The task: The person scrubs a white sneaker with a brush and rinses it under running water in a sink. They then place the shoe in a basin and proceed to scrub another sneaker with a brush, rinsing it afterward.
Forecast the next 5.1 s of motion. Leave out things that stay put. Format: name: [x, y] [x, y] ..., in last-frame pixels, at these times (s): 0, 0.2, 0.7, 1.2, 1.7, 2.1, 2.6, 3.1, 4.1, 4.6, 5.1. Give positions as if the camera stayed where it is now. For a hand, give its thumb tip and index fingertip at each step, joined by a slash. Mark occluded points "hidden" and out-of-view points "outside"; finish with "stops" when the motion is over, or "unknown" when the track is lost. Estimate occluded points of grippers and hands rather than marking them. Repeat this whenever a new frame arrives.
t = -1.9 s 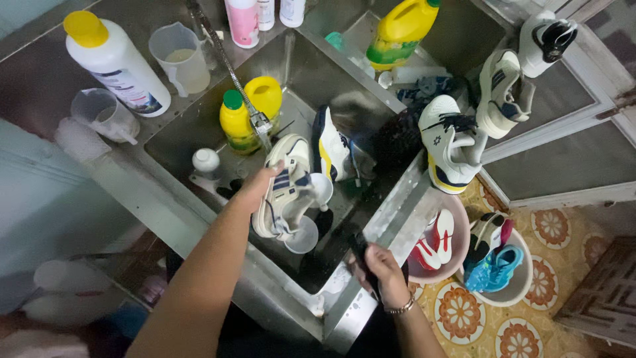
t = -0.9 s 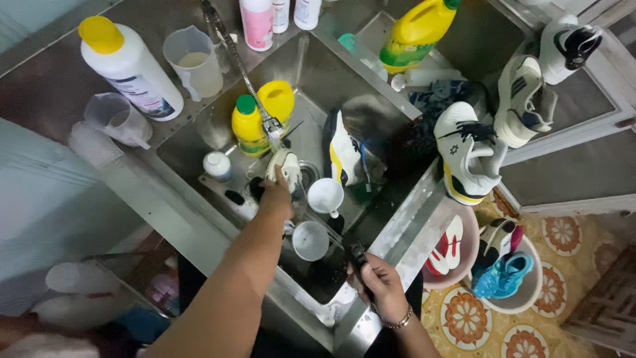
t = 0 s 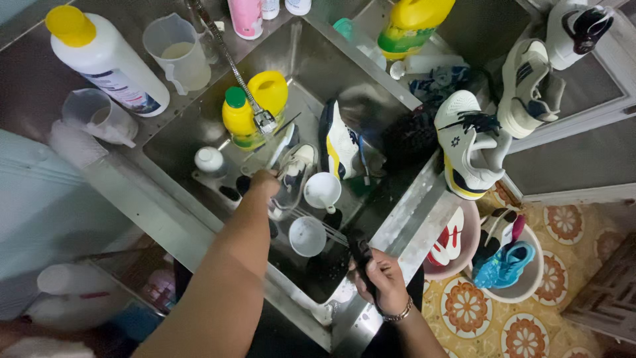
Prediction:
black spray nozzle: [363, 262] [363, 260] [363, 257] [365, 258] [370, 253] [372, 251] [374, 249] stops
left hand: [275, 184]/[278, 178] [278, 182]/[281, 177] [277, 186]/[274, 186] [294, 192]/[288, 188] [288, 204]/[288, 198] [288, 206]/[286, 200] [289, 206]/[284, 199] [289, 209]/[282, 201] [286, 190]/[275, 187] [281, 184]/[269, 184] [282, 183]/[272, 183]
right hand: [376, 258]/[354, 266] [376, 256]/[354, 266] [373, 253]/[353, 261] [376, 252]/[355, 262] [382, 255]/[360, 266] [385, 253]/[362, 264] [391, 250]/[364, 262] [386, 251]/[363, 262] [386, 245]/[361, 259] [389, 247]/[364, 258] [387, 244]/[363, 253]

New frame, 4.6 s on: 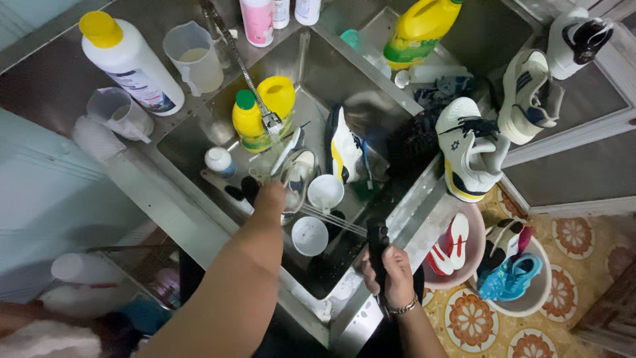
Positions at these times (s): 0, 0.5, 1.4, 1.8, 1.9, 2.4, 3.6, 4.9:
black spray nozzle: [378, 249] [377, 248] [373, 246] [369, 247] [370, 247] [377, 250] [372, 253] [365, 255]
left hand: [289, 191]/[277, 191] [290, 190]/[280, 190] [287, 180]/[280, 184] [288, 182]/[281, 186] [288, 183]/[281, 186] [289, 183]/[282, 186] [301, 164]/[297, 151] [301, 170]/[296, 145]
right hand: [392, 248]/[368, 259] [390, 244]/[367, 254] [385, 243]/[364, 252] [380, 246]/[361, 256] [380, 246]/[361, 256] [389, 249]/[366, 257] [382, 262]/[363, 268] [368, 261]/[359, 269]

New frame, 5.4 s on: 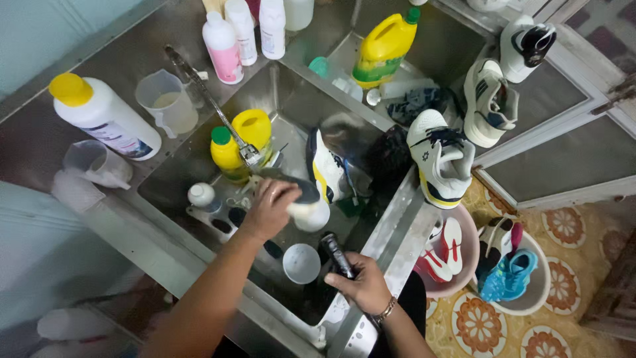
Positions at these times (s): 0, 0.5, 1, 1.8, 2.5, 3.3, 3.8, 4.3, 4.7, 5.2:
white sneaker with navy stripes: [291, 191] [296, 224] [281, 210] [263, 213] [265, 222] [301, 255] [308, 261] [316, 263] stops
black spray nozzle: [338, 259] [365, 264] [421, 319] hidden hidden hidden hidden hidden hidden hidden
white scrub brush: hidden hidden hidden [323, 209] [359, 201] [336, 229] [342, 232] [339, 246] [348, 234] [345, 236]
left hand: [287, 202]/[299, 192] [301, 253]/[300, 260] [277, 223]/[276, 196] [263, 213]/[256, 191] [282, 227]/[257, 213] [308, 262]/[310, 230] [317, 267]/[318, 238] [317, 272]/[326, 241] [314, 274]/[324, 240] [311, 277]/[318, 241]
right hand: [330, 276]/[338, 278] [352, 271]/[356, 271] [433, 289]/[423, 298] [324, 217]/[320, 207] [362, 224]/[362, 217] [337, 256]/[327, 240] [341, 262]/[341, 252] [344, 266]/[346, 251] [347, 261]/[347, 251] [338, 265]/[341, 258]

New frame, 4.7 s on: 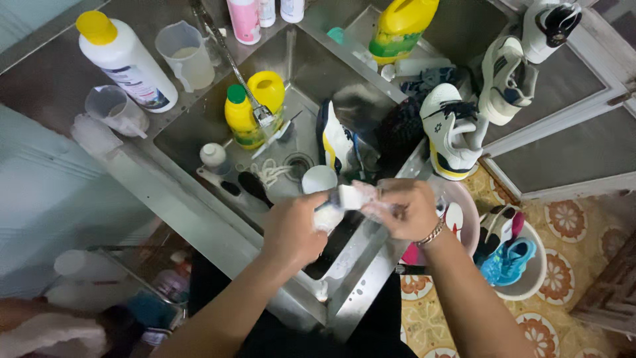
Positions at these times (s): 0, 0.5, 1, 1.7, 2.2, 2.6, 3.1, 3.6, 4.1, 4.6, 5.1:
white sneaker with navy stripes: [326, 215] [321, 216] [322, 214] [287, 189] [278, 191] [276, 181] [279, 175] [292, 149] [300, 135] [309, 119] [330, 115]
white scrub brush: [355, 198] [352, 198] [372, 176] [319, 177] hidden hidden hidden hidden hidden hidden [312, 162]
left hand: [323, 224]/[334, 194] [320, 227]/[329, 195] [322, 222]/[332, 181] [280, 150]/[261, 124] [276, 145]/[274, 139] [268, 132]/[271, 132] [264, 132]/[265, 133] [282, 150]/[277, 145] [272, 136]/[276, 141] [286, 141]/[290, 143] [295, 140]/[305, 115]
right hand: [355, 214]/[356, 205] [347, 216]/[350, 210] [376, 191]/[377, 178] [310, 188]/[297, 172] [271, 182]/[267, 189] [269, 173]/[266, 176] [268, 173]/[290, 167] [293, 148]/[309, 143] [293, 138]/[300, 131] [307, 124]/[313, 119] [324, 125]/[332, 110]

